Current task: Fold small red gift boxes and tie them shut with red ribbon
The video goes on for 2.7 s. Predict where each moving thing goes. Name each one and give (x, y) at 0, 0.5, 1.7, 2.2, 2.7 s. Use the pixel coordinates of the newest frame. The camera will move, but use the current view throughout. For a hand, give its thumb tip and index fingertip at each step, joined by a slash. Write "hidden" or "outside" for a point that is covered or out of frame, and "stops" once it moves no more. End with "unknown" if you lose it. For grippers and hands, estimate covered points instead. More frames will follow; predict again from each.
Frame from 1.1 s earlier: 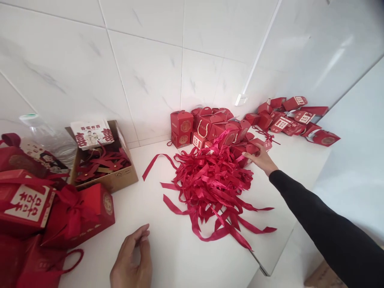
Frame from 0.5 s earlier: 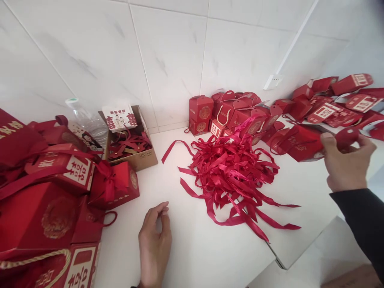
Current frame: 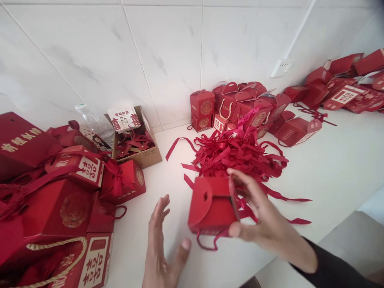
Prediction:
small red gift box with rounded flaps: (212, 206) (177, 237) (175, 252) (161, 259) (170, 251)
left hand: (182, 230)/(162, 201) (180, 249)/(146, 218) (172, 279)/(175, 248) (175, 285)/(186, 280) (165, 273)/(175, 253)
right hand: (227, 219)/(229, 168) (225, 191)/(218, 178) (202, 254)/(205, 251) unknown

